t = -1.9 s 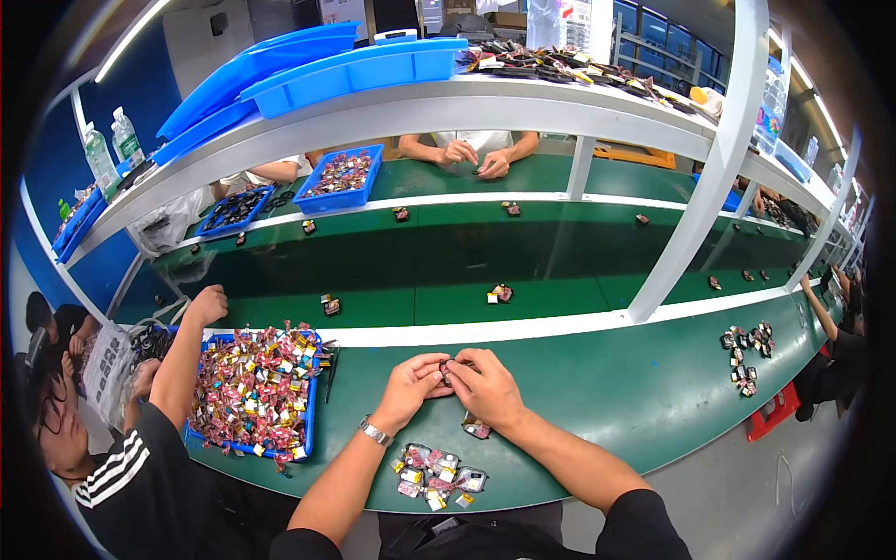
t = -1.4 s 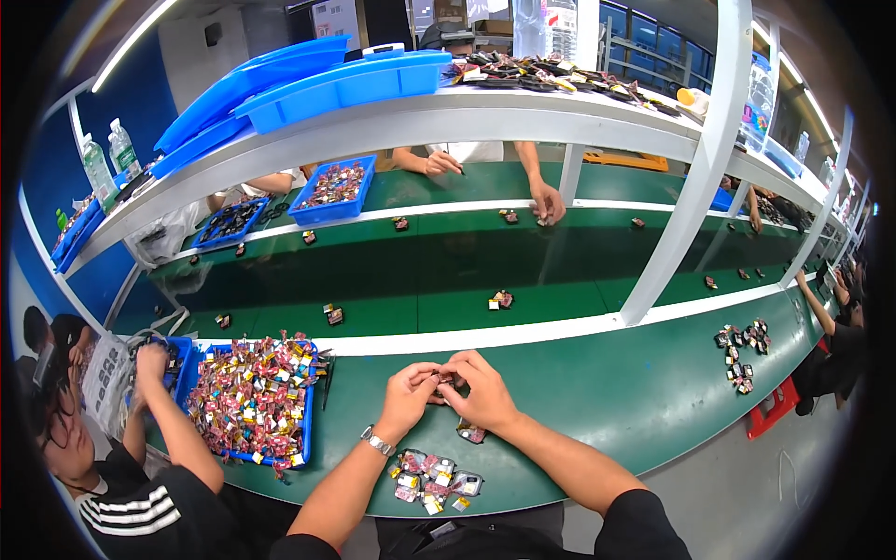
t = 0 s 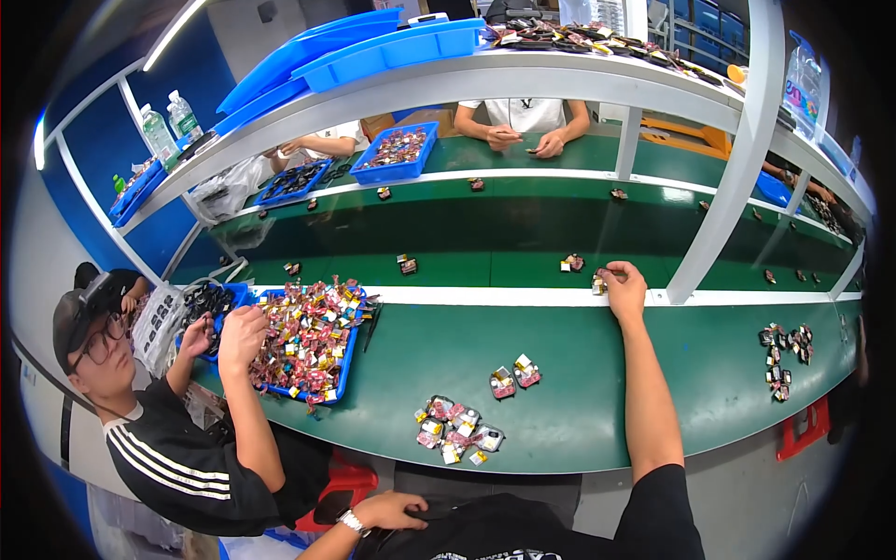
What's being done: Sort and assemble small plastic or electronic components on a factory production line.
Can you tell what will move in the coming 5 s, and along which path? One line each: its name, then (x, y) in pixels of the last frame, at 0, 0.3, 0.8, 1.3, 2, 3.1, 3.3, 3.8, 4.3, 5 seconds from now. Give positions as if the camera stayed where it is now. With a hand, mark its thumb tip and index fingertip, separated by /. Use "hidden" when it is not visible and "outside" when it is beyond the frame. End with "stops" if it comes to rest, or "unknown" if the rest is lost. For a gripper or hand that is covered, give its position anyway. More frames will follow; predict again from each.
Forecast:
black plastic housing with circuit board and battery: (602, 281) (613, 277) (645, 261) stops
black plastic housing with circuit board and battery: (571, 262) (571, 262) (571, 262) (588, 266) (509, 328) (487, 315) (476, 314) (486, 315) stops
left hand: (426, 527)/(422, 510) (388, 551)/(393, 542) (459, 491)/(467, 481) (489, 331)/(492, 334) (494, 317)/(505, 316) (482, 322)/(490, 311) (479, 323)/(487, 310) (482, 327)/(490, 312) (478, 323)/(487, 310) (477, 320)/(482, 310)
right hand: (604, 271)/(608, 269) (616, 271)/(621, 268) (625, 267)/(631, 257) (589, 265)/(602, 267) (511, 329)/(512, 298) (495, 332)/(498, 325) (491, 334)/(490, 325) (491, 334)/(490, 327) (489, 332)/(486, 322) (489, 330)/(484, 318)

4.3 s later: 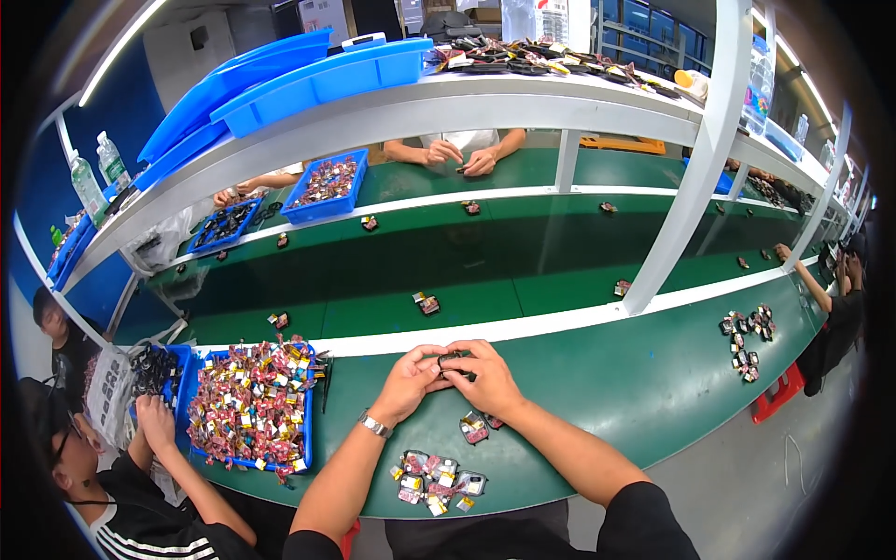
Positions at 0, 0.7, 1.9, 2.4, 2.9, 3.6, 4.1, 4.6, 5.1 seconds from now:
black plastic housing with circuit board and battery: (452, 363) (448, 359) (442, 365) (453, 364) (508, 272) (602, 274) stops
black plastic housing with circuit board and battery: (427, 302) (427, 302) (427, 302) (427, 302) (427, 302) (449, 377) (439, 366) stops
right hand: (451, 374)/(446, 365) (451, 373)/(444, 361) (450, 369)/(450, 360) (454, 360)/(454, 352) (500, 278)/(513, 268) (466, 382)/(451, 345) (453, 374)/(452, 368) (452, 377)/(451, 372) (447, 372)/(444, 363)

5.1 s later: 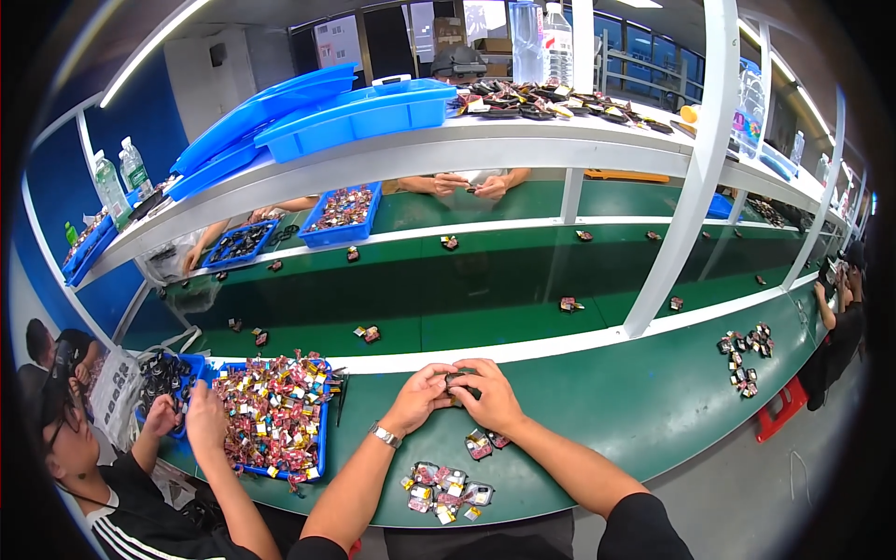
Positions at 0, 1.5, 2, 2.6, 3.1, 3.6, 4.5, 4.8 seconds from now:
black plastic housing with circuit board and battery: (458, 382) (453, 379) (454, 378) (462, 383) (483, 351) (526, 315) stops
black plastic housing with circuit board and battery: (368, 333) (368, 333) (368, 333) (368, 333) (368, 333) (406, 329) (464, 378) (463, 373)
left hand: (445, 382)/(454, 370) (441, 380)/(448, 369) (443, 381)/(450, 370) (446, 381)/(448, 373) (435, 372)/(435, 360) (409, 361)/(409, 356) (443, 383)/(448, 367) (454, 381)/(459, 368)
right hand: (458, 390)/(455, 382) (457, 390)/(453, 379) (455, 387)/(453, 378) (458, 380)/(457, 372) (490, 341)/(488, 336) (424, 332)/(441, 314) (456, 386)/(458, 376) (467, 386)/(465, 376)

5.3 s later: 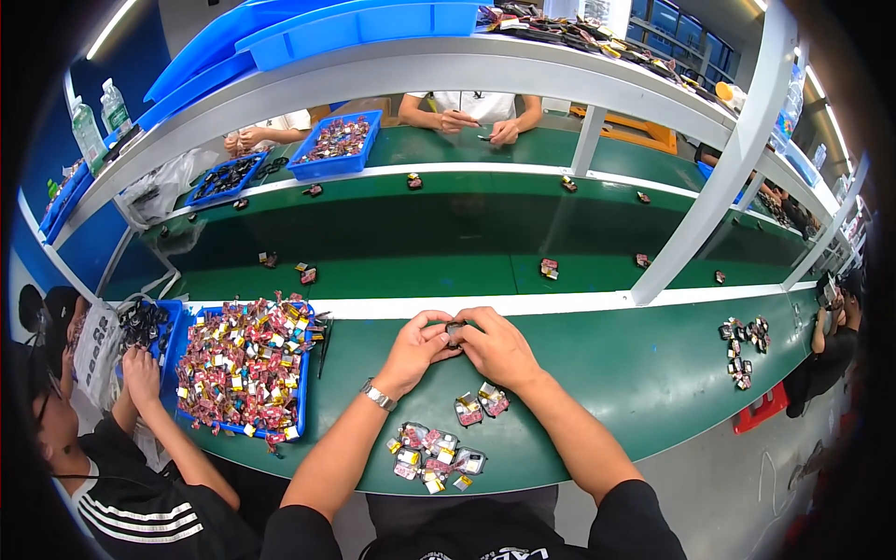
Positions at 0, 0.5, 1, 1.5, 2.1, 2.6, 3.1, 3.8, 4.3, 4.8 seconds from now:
black plastic housing with circuit board and battery: (454, 333) (469, 331) (482, 335) (481, 336) (484, 333) (484, 330) (494, 327) (464, 328) (468, 336) (510, 248)
left hand: (447, 334)/(451, 319) (450, 342)/(455, 321) (446, 341)/(452, 324) (444, 337)/(450, 324) (442, 336)/(446, 322) (439, 335)/(444, 322) (443, 336)/(445, 322) (439, 333)/(441, 317) (429, 331)/(430, 321) (439, 327)/(441, 311)
right hand: (465, 345)/(460, 336) (464, 344)/(463, 337) (459, 347)/(458, 340) (456, 347)/(454, 338) (456, 344)/(452, 333) (450, 346)/(445, 334) (452, 344)/(447, 331) (453, 338)/(452, 326) (447, 334)/(449, 322) (508, 242)/(517, 235)

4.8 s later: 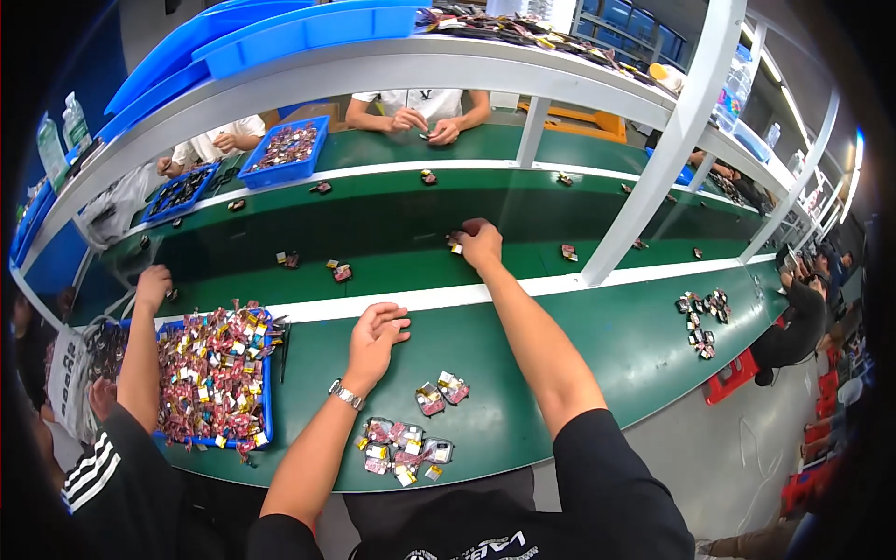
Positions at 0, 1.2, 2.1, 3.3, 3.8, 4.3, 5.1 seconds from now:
black plastic housing with circuit board and battery: (458, 241) (575, 227) stops
black plastic housing with circuit board and battery: (452, 388) (422, 338) (420, 333) (426, 325) (427, 320) (426, 323) (436, 330)
left hand: (394, 322)/(395, 307) (410, 335)/(418, 320) (407, 341)/(416, 319) (404, 334)/(406, 320) stops
right hand: (457, 236)/(465, 228) (426, 338)/(424, 317) (422, 342)/(419, 337) (413, 340)/(409, 332) (412, 340)/(405, 330) (414, 333)/(413, 324) (416, 330)/(417, 318)

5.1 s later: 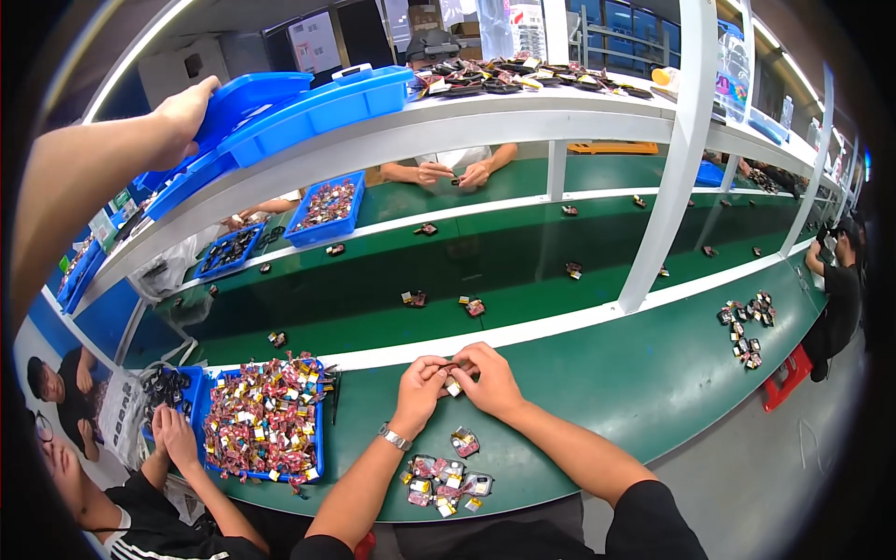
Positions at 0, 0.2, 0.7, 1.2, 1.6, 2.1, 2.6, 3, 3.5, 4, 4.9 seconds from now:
black plastic housing with circuit board and battery: (452, 377) (454, 377) (530, 288) stops
black plastic housing with circuit board and battery: (472, 305) (472, 305) (472, 305) (467, 319) (433, 385) (433, 378) (436, 380) (437, 376) (438, 376) (442, 369) (435, 373)
right hand: (457, 373)/(457, 361) (458, 372)/(456, 362) (541, 282)/(549, 278) (485, 328)/(492, 300) (473, 390)/(453, 359) (463, 389)/(462, 382) (462, 387)/(459, 381) (458, 381)/(455, 374) (456, 384)/(450, 372) (454, 381)/(447, 370) (456, 375)/(455, 366)

